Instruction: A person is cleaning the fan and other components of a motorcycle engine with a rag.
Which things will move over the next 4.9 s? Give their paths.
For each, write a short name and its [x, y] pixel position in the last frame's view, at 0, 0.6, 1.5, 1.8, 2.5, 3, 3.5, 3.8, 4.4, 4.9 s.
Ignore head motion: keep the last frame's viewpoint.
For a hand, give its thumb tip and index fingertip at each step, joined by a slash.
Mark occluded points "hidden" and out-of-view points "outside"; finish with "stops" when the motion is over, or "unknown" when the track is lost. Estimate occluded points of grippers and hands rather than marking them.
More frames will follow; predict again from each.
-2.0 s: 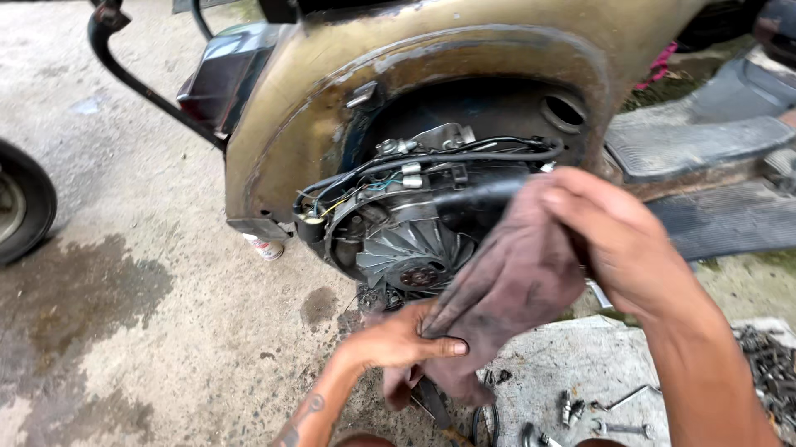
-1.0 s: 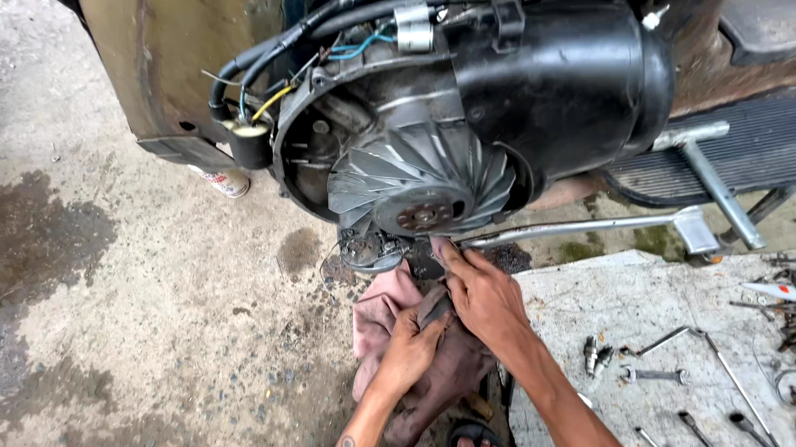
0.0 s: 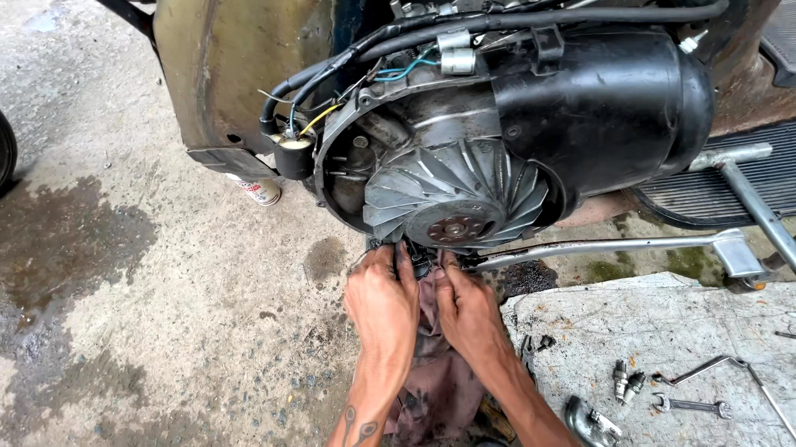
dirty pink rag: [433, 366] [431, 373] [423, 383] [443, 364] [451, 365] [466, 358] [435, 357] [460, 337] [466, 349] [459, 339]
left hand: [397, 247]/[405, 261] [400, 248]/[402, 267] [403, 245]/[399, 269] [406, 244]/[402, 268] [449, 294]/[445, 294] [460, 313]/[436, 328] [414, 250]/[408, 267] [434, 276]/[412, 260] [435, 286]/[428, 306] [420, 244]/[405, 262]
right hand: [439, 279]/[440, 261] [442, 287]/[444, 267] [432, 301]/[423, 287] [482, 274]/[477, 255] [475, 324]/[463, 291] [503, 303]/[492, 298] [445, 281]/[443, 262] [507, 286]/[507, 266] [508, 293]/[498, 288] [503, 262]/[509, 244]

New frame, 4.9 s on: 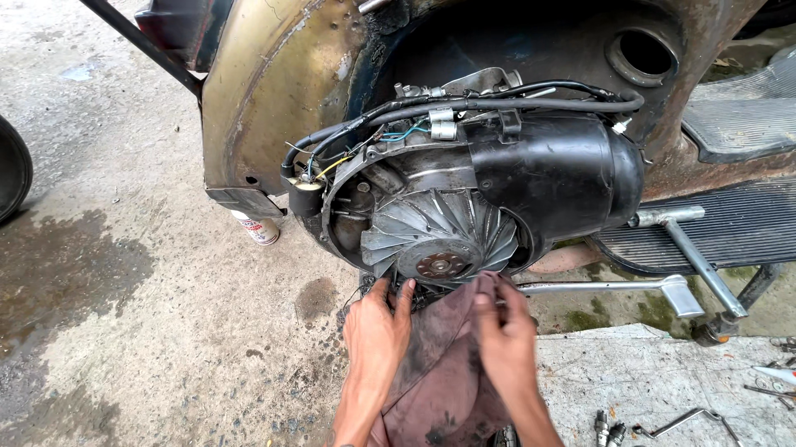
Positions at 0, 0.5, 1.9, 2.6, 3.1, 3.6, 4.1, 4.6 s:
dirty pink rag: [442, 372] [418, 385] [435, 371] [416, 384] [436, 379] [446, 371] [438, 378] [449, 369]
left hand: [409, 280]/[395, 297] [420, 280]/[398, 304] [400, 281]/[368, 268] [401, 279]/[367, 261] [412, 279]/[370, 265] [415, 312]/[387, 292] [416, 301]/[388, 268] [416, 310]/[381, 272]
right hand: [482, 300]/[487, 285] [447, 339]/[436, 310] [484, 314]/[486, 287] [449, 343]/[439, 310] [482, 298]/[489, 275] [491, 309]/[517, 267] [483, 315]/[489, 275] [502, 298]/[506, 291]

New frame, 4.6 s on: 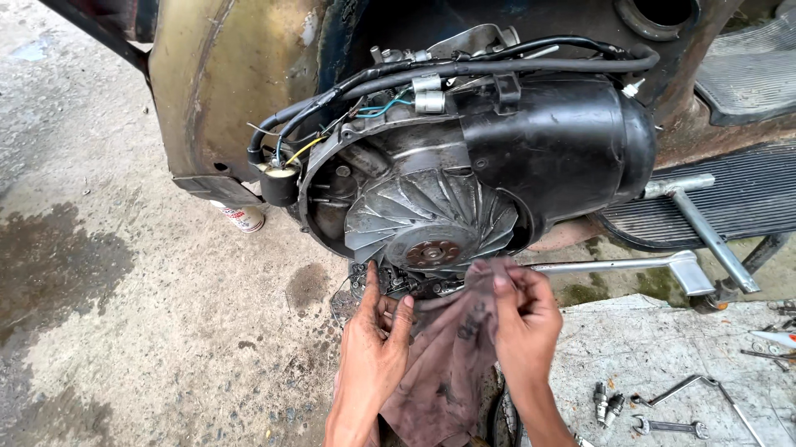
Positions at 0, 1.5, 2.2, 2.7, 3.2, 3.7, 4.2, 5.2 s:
dirty pink rag: [445, 360] [452, 364] [449, 349] [441, 361] [445, 377] [448, 353] [430, 346] [445, 368]
left hand: [407, 301]/[368, 260] [427, 312]/[388, 271] [422, 289]/[413, 266] [416, 288]/[381, 245] [425, 285]/[381, 240] [410, 297]/[360, 250] [397, 294]/[365, 248] [458, 343]/[451, 364]
right hand: [500, 282]/[503, 274] [486, 303]/[487, 264] [486, 277]/[495, 234] [477, 282]/[488, 249] [476, 294]/[485, 260] [491, 261]/[498, 249] [476, 289]/[480, 254] [465, 310]/[483, 253]

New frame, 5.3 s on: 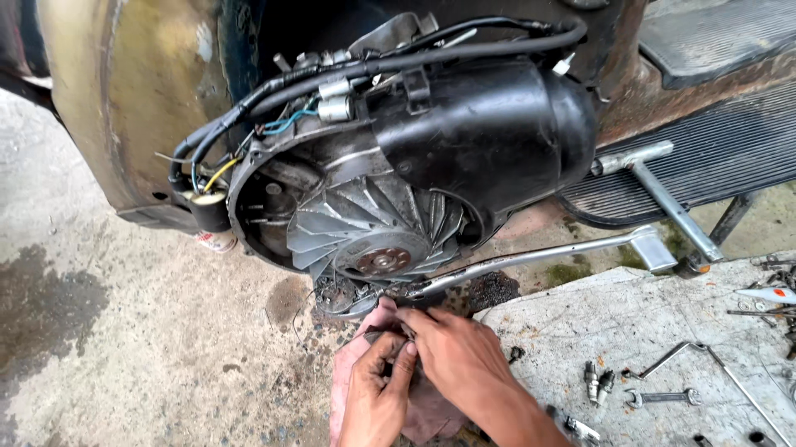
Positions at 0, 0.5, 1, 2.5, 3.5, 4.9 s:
dirty pink rag: [404, 379] [428, 366] [418, 335] [416, 333] [403, 348] [408, 360]
left hand: [414, 344]/[412, 366] [382, 346]/[391, 368] [386, 341]/[392, 328] [380, 341]/[339, 286] [367, 349]/[328, 295] [367, 318]/[308, 266]
right hand: [426, 327]/[421, 285] [481, 360]/[451, 330] [428, 285]/[420, 277] [429, 304]/[439, 273] [421, 286]/[433, 263] [441, 307]/[449, 284]

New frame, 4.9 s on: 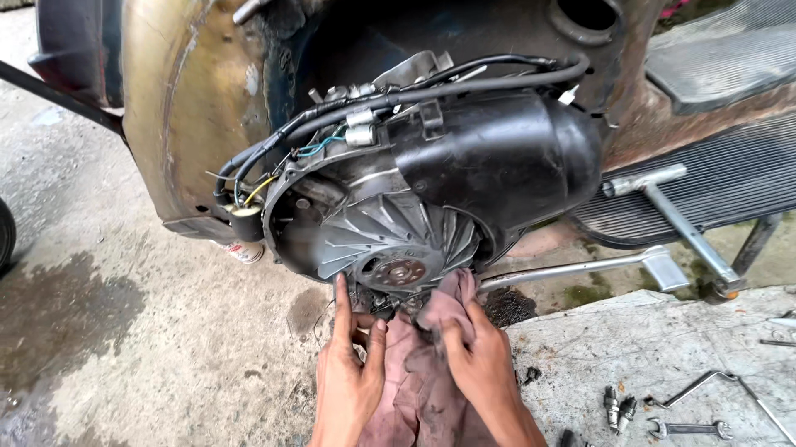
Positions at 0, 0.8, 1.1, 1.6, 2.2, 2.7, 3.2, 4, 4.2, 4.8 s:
dirty pink rag: [420, 372] [417, 368] [420, 372] [433, 355] [413, 359] [424, 363] [414, 367] [426, 363] stops
left hand: [384, 329]/[331, 278] [380, 295]/[336, 282] [393, 302]/[350, 298] [390, 298]/[350, 298] [389, 298]/[348, 300] [383, 301]/[347, 290] [373, 303]/[325, 268] [386, 305]/[333, 275] [387, 306]/[334, 275] [375, 312]/[347, 281]
right hand: [453, 322]/[462, 302] [439, 321]/[442, 309] [442, 363]/[435, 352] [469, 308]/[469, 270] [449, 305]/[452, 281] [464, 349]/[456, 316] [440, 317]/[445, 299] [465, 326]/[450, 302] [455, 308]/[459, 285] [465, 297]/[486, 250]

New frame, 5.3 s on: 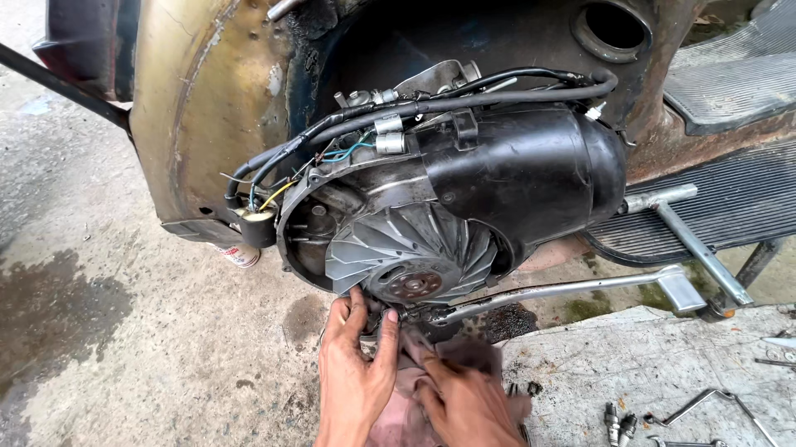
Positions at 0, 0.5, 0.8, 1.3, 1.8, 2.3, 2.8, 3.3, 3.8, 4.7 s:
dirty pink rag: [423, 391] [439, 375] [417, 400] [420, 385] [432, 384] [427, 386] [431, 383] [428, 385] [418, 403] [443, 369]
left hand: [391, 316]/[359, 286] [399, 317]/[357, 277] [390, 313]/[352, 270] [398, 318]/[353, 270] [388, 319]/[350, 270] [398, 320]/[352, 271] [389, 324]/[350, 269] [383, 320]/[349, 270] [379, 327]/[346, 275] [399, 315]/[370, 284]
right hand: [435, 383]/[427, 351] [473, 313]/[477, 282] [442, 371]/[417, 344] [455, 338]/[453, 323] [492, 318]/[498, 278] [461, 323]/[472, 297] [481, 318]/[488, 287] [481, 310]/[490, 285] [464, 321]/[459, 291] [477, 303]/[488, 259]

